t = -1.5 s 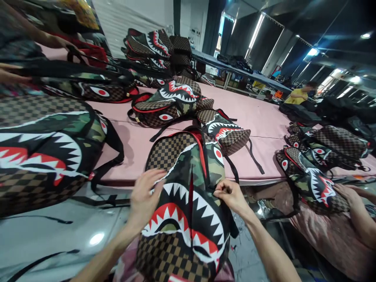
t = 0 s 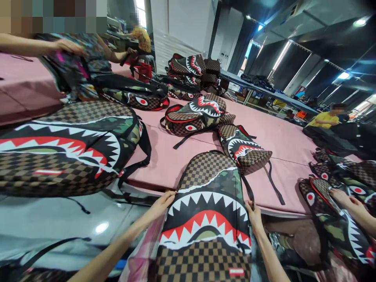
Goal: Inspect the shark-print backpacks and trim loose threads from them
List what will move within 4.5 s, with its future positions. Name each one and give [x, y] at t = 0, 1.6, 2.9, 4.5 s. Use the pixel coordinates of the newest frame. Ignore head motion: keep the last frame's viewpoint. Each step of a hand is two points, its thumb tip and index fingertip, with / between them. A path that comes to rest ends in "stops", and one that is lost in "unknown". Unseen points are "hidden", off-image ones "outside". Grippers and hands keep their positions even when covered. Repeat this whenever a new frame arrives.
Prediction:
checkered and camo shark-print backpack: [206, 223] [188, 221] [196, 241] [203, 220]
small dark thread snips: [253, 205] hidden [228, 239] [202, 272]
left hand: [177, 191]/[176, 197] [168, 198]/[154, 208] [218, 197]/[232, 182] unknown

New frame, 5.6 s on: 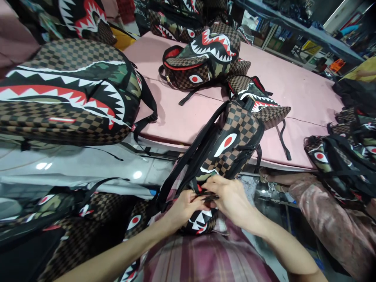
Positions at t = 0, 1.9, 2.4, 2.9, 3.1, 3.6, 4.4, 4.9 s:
checkered and camo shark-print backpack: [217, 161] [225, 139] [231, 125] [224, 155] [226, 173] [228, 171] [226, 162] [226, 163]
small dark thread snips: [209, 194] hidden hidden hidden [232, 181] hidden hidden [234, 184]
left hand: [210, 199]/[210, 204] [228, 163]/[243, 149] [233, 160]/[249, 147] [231, 158]/[247, 144] [228, 164]/[226, 174] [225, 195]/[225, 196] [231, 191]/[230, 196] [232, 191]/[234, 194]

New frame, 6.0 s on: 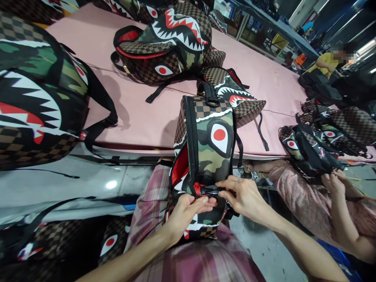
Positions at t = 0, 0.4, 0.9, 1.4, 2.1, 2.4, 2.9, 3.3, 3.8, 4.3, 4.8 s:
small dark thread snips: [212, 189] [206, 189] [211, 189] [230, 181] [203, 188] [208, 189] [218, 193] [217, 192] hidden hidden hidden
left hand: [210, 197]/[214, 200] [210, 197]/[215, 201] [210, 197]/[214, 201] [211, 196]/[214, 202] [210, 198]/[209, 209] [208, 198]/[211, 205] stops
right hand: [221, 191]/[215, 186] [216, 189]/[210, 185] [220, 192]/[215, 187] [221, 187]/[219, 177] [207, 187]/[204, 184] [211, 174]/[208, 177] [217, 196]/[216, 188] [215, 191]/[215, 192] [214, 190]/[213, 193] stops

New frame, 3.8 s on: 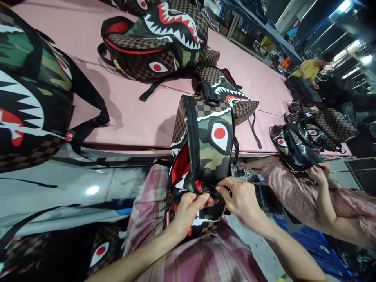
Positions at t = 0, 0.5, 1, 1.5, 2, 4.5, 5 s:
checkered and camo shark-print backpack: [203, 163] [203, 164] [203, 164] [203, 164] [203, 164] [222, 171] [235, 114]
left hand: [212, 193]/[214, 202] [211, 194]/[215, 201] [211, 194]/[214, 201] [210, 194]/[213, 204] [211, 194]/[214, 202] [216, 120]/[207, 132] [220, 101]/[211, 110]

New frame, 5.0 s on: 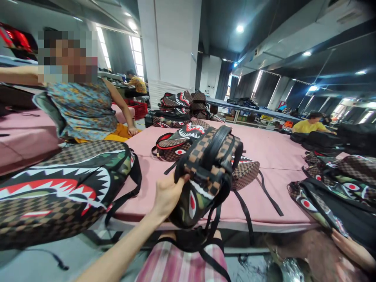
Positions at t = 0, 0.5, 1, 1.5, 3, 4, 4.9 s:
checkered and camo shark-print backpack: [203, 180] [202, 176] [198, 177] [187, 177] [187, 179] [181, 187] [187, 191]
small dark thread snips: hidden hidden [233, 151] [236, 136] [234, 131] [208, 134] [211, 132]
left hand: [187, 175]/[188, 180] [192, 165]/[192, 169] [190, 167]/[192, 167] [169, 153]/[169, 154] [215, 169]/[216, 150] [174, 130]/[182, 130] [190, 137]/[184, 148]

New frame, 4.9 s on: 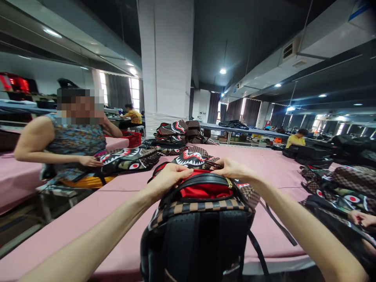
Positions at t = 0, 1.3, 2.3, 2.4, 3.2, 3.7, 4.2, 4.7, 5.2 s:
checkered and camo shark-print backpack: [199, 227] [204, 218] [201, 226] [203, 233] outside outside outside outside outside
small dark thread snips: [215, 164] [249, 167] [241, 188] [243, 190] [221, 237] [217, 248] [219, 252] stops
left hand: [198, 171]/[191, 181] [219, 192]/[202, 196] unknown
right hand: [210, 175]/[217, 178] [239, 166]/[236, 175] [230, 197]/[223, 193] [233, 200]/[225, 196] [212, 236]/[211, 240] [211, 252]/[216, 264] [211, 254]/[217, 265] stops

